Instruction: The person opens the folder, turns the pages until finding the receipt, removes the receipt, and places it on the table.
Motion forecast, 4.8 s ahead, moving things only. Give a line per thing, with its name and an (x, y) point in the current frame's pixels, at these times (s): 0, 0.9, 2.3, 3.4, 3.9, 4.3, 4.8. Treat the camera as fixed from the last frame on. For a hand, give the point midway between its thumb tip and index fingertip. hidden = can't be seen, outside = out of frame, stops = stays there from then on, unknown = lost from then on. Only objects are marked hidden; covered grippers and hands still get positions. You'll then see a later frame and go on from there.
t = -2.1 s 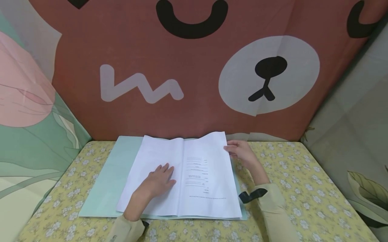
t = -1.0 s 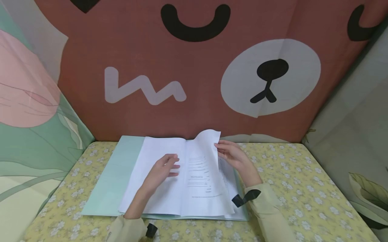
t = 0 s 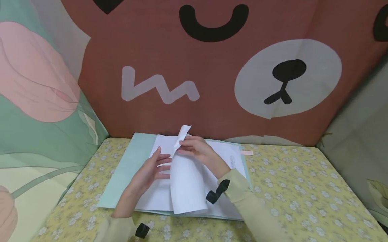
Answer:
white page with short printed lines: (186, 176) (171, 174) (173, 175) (169, 173) stops
left hand: (169, 152) (159, 166) (153, 166) (198, 175) (201, 178) (202, 178) unknown
right hand: (181, 141) (171, 146) (238, 150) (237, 156) stops

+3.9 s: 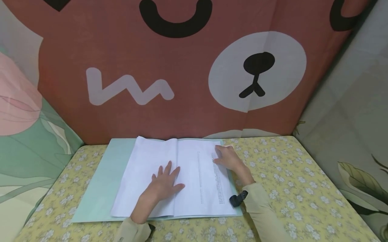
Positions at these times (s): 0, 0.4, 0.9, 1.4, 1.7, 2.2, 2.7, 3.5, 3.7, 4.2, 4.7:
white page with sideways text: (203, 177) (203, 177) (203, 177) (203, 177) (202, 176) (203, 175) (204, 175) (197, 174) (194, 173) (186, 171) (168, 175)
right hand: (217, 153) (217, 153) (217, 152) (217, 152) (215, 152) (218, 145) (222, 143) (209, 142) (202, 140) (188, 135) (168, 136)

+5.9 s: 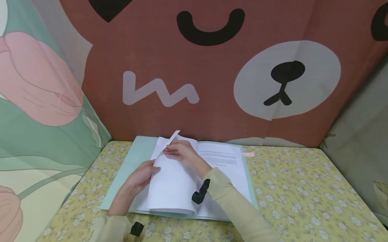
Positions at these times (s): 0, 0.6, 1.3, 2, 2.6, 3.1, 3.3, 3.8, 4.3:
white page with sideways text: (172, 177) (179, 173) (176, 176) (173, 178) (168, 175) stops
right hand: (168, 146) (210, 137) (238, 149) (242, 154) (238, 155) (237, 156) (237, 156) (235, 155) (238, 148)

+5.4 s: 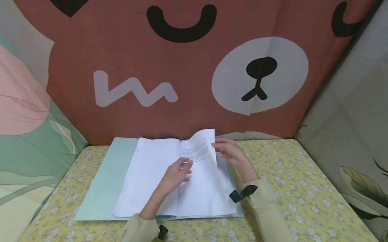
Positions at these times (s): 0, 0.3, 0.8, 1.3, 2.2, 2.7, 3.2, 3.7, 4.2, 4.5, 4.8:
white page with a printed paragraph: (205, 175) (201, 174) (187, 174) (165, 176) (157, 178) (154, 176) (153, 178) (154, 178) (154, 178) (151, 177) (151, 177)
left hand: (193, 162) (187, 161) (172, 156) (155, 155) (148, 165) (139, 164) (138, 168) (135, 169) (140, 170) (164, 163) (186, 170)
right hand: (213, 143) (203, 143) (185, 140) (169, 139) (153, 145) (166, 142) (197, 146) (215, 148) (223, 151) (220, 152) (219, 154)

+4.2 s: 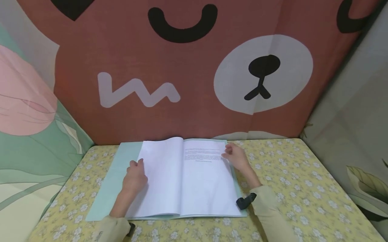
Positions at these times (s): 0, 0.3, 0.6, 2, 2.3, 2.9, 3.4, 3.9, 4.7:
white page with a printed paragraph: (209, 177) (209, 177) (209, 177) (209, 175) (209, 174) (209, 174) (210, 175) (209, 174) (196, 171)
left hand: (143, 169) (167, 163) (189, 169) (193, 171) (192, 163) (188, 164) (189, 166) (188, 165) (179, 151)
right hand: (226, 151) (223, 152) (222, 153) (226, 146) (225, 148) (223, 146) (223, 144) (221, 136) (200, 132)

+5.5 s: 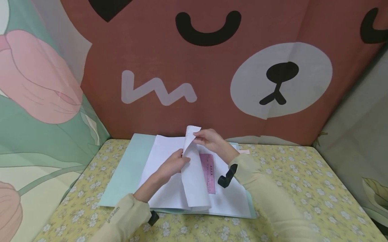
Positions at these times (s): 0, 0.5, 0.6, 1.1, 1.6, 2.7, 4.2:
white page with a printed paragraph: hidden (183, 170) (180, 170) (171, 171) (168, 174) stops
pink receipt: (207, 173) (207, 173) (207, 173) (207, 173) (207, 173) (206, 173) (235, 156)

